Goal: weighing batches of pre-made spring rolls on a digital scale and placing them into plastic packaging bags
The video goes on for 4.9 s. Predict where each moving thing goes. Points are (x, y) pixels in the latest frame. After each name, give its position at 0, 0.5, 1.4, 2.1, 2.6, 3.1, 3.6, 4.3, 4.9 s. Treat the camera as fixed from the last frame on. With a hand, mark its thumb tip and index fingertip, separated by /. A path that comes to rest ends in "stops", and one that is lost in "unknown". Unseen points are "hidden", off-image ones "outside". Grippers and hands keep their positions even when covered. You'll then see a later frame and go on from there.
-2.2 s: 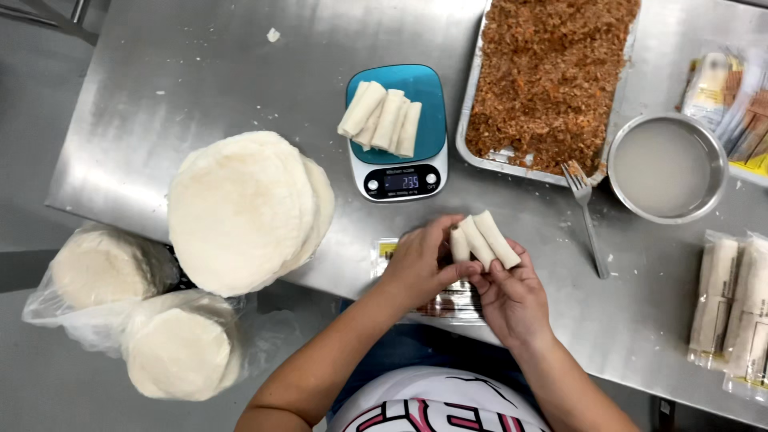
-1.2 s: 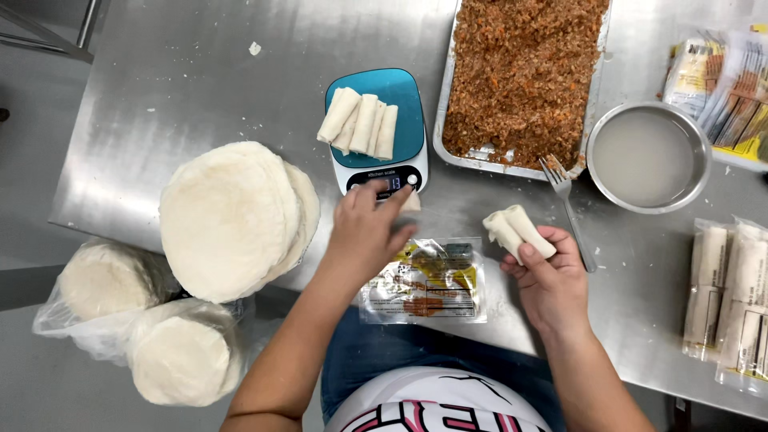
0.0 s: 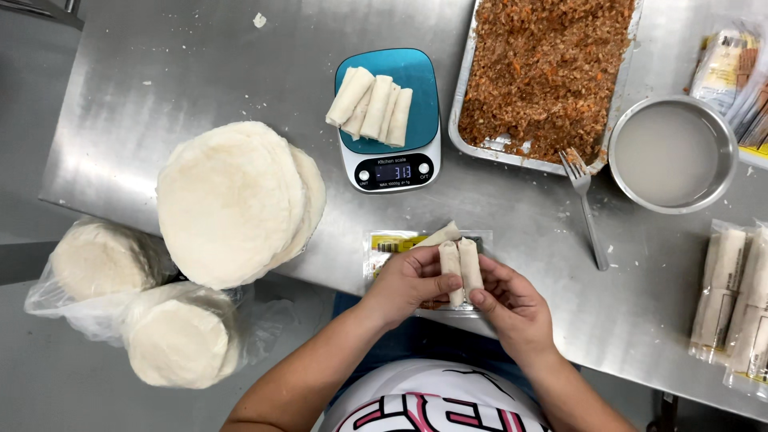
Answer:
clear printed plastic bag with yellow label: (427, 272) (427, 272) (427, 272) (427, 272) (427, 272) (427, 272) (427, 272) (422, 272) (421, 256)
bunch of white spring rolls: (461, 270) (389, 280) (399, 263) (365, 254) (320, 242) (348, 215) (405, 241) (550, 233) (468, 247)
left hand: (459, 282)/(466, 252) (405, 291)/(405, 266) (419, 268)/(417, 258) (372, 238)/(395, 223) (343, 233)/(333, 207) (377, 197)/(373, 177) (437, 229)/(425, 222) (468, 314)/(471, 306) (456, 324)/(464, 311)
right hand: (473, 296)/(478, 257) (433, 291)/(411, 264) (432, 282)/(432, 246) (420, 282)/(421, 253) (394, 168)/(381, 142) (416, 185)/(424, 148) (443, 254)/(454, 214) (557, 260)/(560, 204) (467, 277)/(489, 224)

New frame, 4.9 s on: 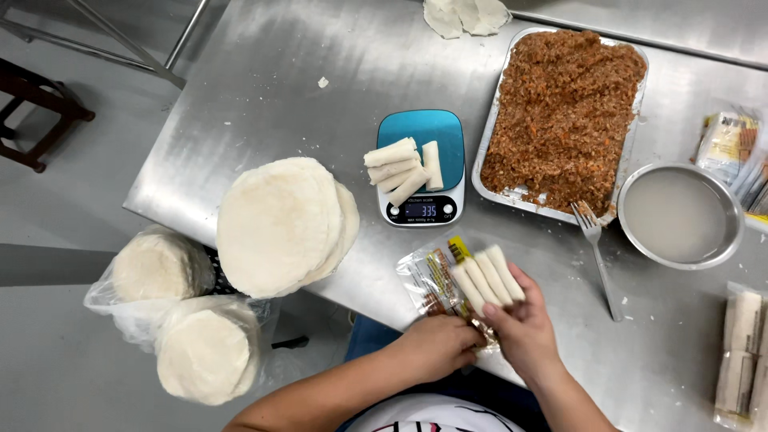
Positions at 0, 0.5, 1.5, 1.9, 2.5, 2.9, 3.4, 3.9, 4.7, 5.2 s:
clear printed plastic bag with yellow label: (444, 288) (469, 285) (498, 333) (477, 299) (472, 293) (472, 293) (472, 293) (472, 293) (476, 292) (468, 293)
bunch of white spring rolls: (487, 280) (519, 361) (473, 331) (454, 295) (445, 302) (445, 302) (445, 302) hidden hidden (449, 302)
pair of white spring rolls: (432, 166) (432, 166) (432, 166) (432, 166) (432, 166) (434, 165) (465, 266) (479, 303) (585, 327) (499, 300)
left hand: (473, 358)/(481, 347) (506, 357)/(497, 352) (476, 277)/(475, 275) (452, 263)/(456, 267) (435, 237)/(413, 203) (396, 211)/(381, 186) (469, 277)/(468, 262) (485, 339)/(484, 292) (501, 294)/(498, 308) (447, 328)/(446, 289)
right hand: (485, 312)/(509, 266) (511, 389)/(523, 342) (490, 369)/(476, 318) (482, 363)/(483, 315) (529, 249)/(525, 233) (431, 193)/(441, 178) (477, 290)/(484, 259) (481, 336)/(488, 298) (592, 350)/(596, 323) (504, 322)/(505, 298)

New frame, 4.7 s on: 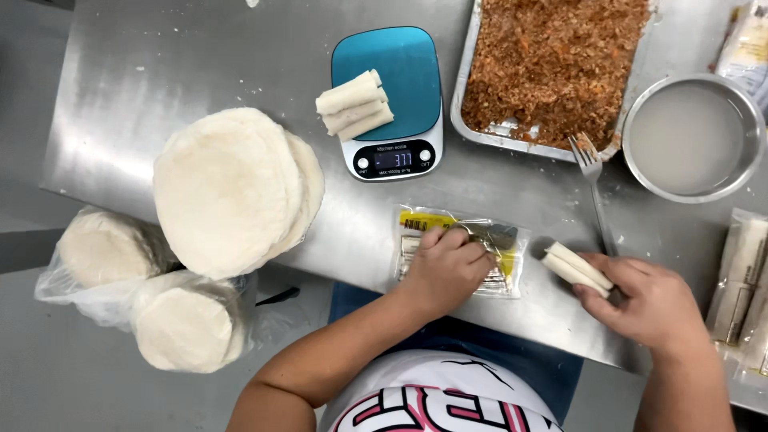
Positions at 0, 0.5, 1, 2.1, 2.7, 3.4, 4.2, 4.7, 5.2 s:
clear printed plastic bag with yellow label: (460, 252) (450, 254) (451, 259) (445, 260) (453, 264) (438, 263) (449, 276) stops
pair of white spring rolls: (577, 270) (484, 252) (495, 272) (445, 230) (442, 230) (426, 233) (428, 241) (428, 241) hidden
bunch of white spring rolls: (354, 104) (354, 104) (354, 104) (354, 104) (354, 104) (354, 104) (416, 188) (394, 193) (348, 219)
left hand: (487, 249)/(484, 265) (429, 290)/(425, 250) (432, 299)/(426, 253) (495, 216)/(495, 211) (446, 185)/(452, 163) (417, 298)/(426, 250) (423, 211)/(418, 152) (381, 211)/(382, 208) (339, 214)/(350, 202)
right hand: (583, 291)/(588, 261) (491, 272)/(491, 247) (503, 290)/(503, 267) (494, 262)/(483, 226) (463, 289)/(462, 251) (463, 306)/(463, 235) (453, 219)/(450, 194) (413, 194)/(411, 167) (392, 233)/(388, 202)

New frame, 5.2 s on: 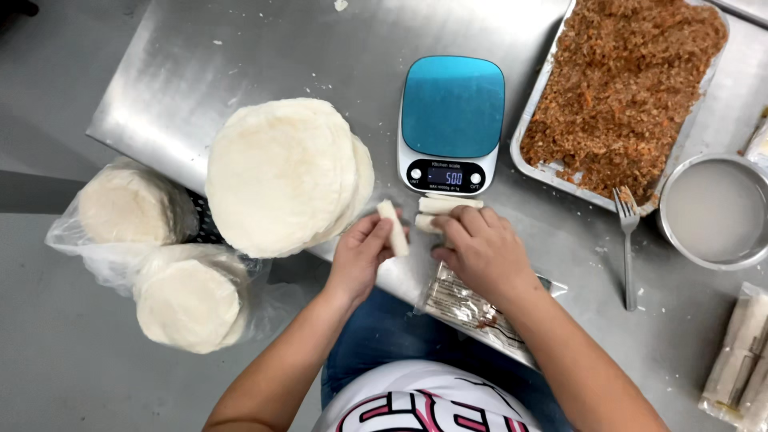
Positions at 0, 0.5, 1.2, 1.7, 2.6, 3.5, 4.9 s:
clear printed plastic bag with yellow label: (480, 310) (480, 310) (480, 310) (480, 310) (480, 310) (480, 310) (498, 278)
bunch of white spring rolls: (394, 228) (480, 244) (490, 277) (426, 266) (479, 272) (459, 280) (548, 350)
left hand: (389, 221)/(398, 212) (467, 249)/(465, 232) (485, 280)/(494, 257) (446, 271)/(443, 248) (488, 278)/(484, 264) (472, 284)/(472, 269) (530, 338)/(517, 336)
right hand: (435, 250)/(438, 219) (488, 251)/(493, 236) (496, 306)/(506, 264) (481, 261)/(484, 232) (498, 293)/(508, 260) (493, 304)/(497, 268) (555, 389)/(554, 337)

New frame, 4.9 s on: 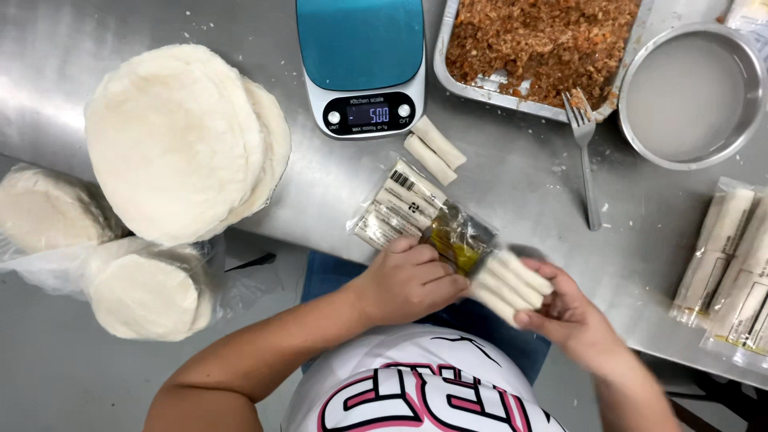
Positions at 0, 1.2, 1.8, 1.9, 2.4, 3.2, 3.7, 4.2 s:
clear printed plastic bag with yellow label: (426, 226) (399, 243) (422, 250) (422, 250) (422, 250) (438, 238) stops
pair of white spring rolls: (414, 190) (397, 200) hidden hidden hidden hidden hidden hidden
bunch of white spring rolls: (510, 286) (437, 263) (439, 276) (439, 276) (445, 271) (453, 266) (451, 259) (455, 260)
pair of white spring rolls: (434, 149) (434, 149) (487, 213) (473, 217) (451, 242) (510, 260) (465, 224) (466, 222)
left hand: (472, 285)/(460, 285) (447, 285)/(454, 210) (430, 212)/(442, 180) (437, 217)/(450, 188) (464, 261)/(455, 206) (430, 282)/(444, 229) (430, 290)/(434, 208) (429, 293)/(428, 209)
right hand: (519, 324)/(515, 271) (433, 184)/(450, 131) (523, 228)/(545, 216) (505, 238)/(520, 213) (453, 293)/(475, 229) (506, 277)/(519, 247) (508, 266)/(517, 237) (492, 265)/(495, 266)

